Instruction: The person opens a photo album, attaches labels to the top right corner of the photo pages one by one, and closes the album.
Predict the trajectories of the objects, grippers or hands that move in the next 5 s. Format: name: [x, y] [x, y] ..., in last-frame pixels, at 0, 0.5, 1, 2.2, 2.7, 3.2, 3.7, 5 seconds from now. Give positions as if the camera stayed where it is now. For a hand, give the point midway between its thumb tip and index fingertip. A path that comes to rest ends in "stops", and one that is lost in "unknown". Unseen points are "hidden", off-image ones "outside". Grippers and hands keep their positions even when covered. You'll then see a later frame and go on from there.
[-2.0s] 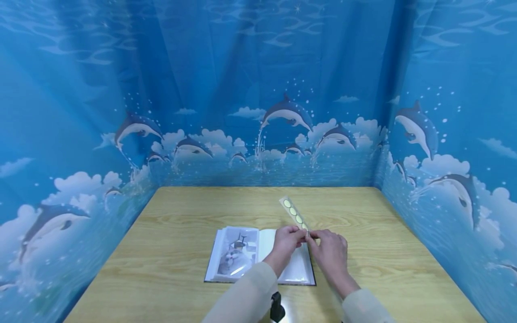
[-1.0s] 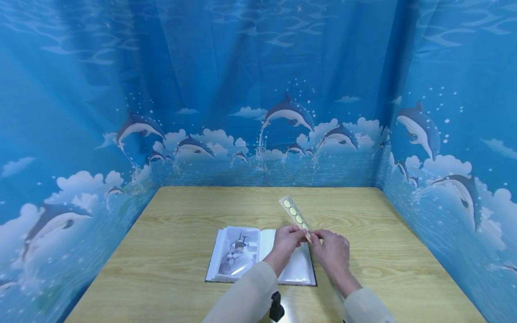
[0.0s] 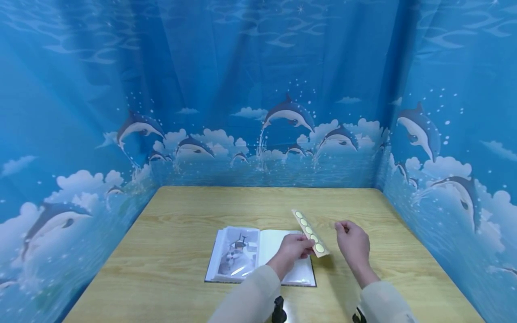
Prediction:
sheet of round yellow labels: [310, 232] [327, 252] [332, 255] stops
round label sticker: [333, 225] [326, 227] [322, 227] [301, 234] [295, 235] [284, 233] [274, 230] [256, 228]
left hand: [314, 244] [316, 254] [310, 248] [256, 248] [246, 255] [243, 259] unknown
right hand: [337, 225] [331, 226] [326, 227] [304, 233] [299, 234] [288, 232] [277, 229] [257, 227]

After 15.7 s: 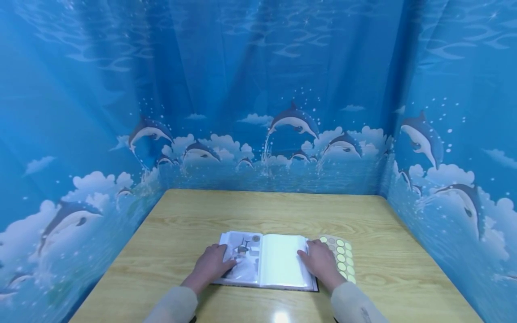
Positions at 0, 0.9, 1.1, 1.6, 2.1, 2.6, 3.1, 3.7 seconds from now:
left hand: [229, 256] [228, 255] [225, 252] [222, 253] [215, 248] [222, 248] [229, 231] unknown

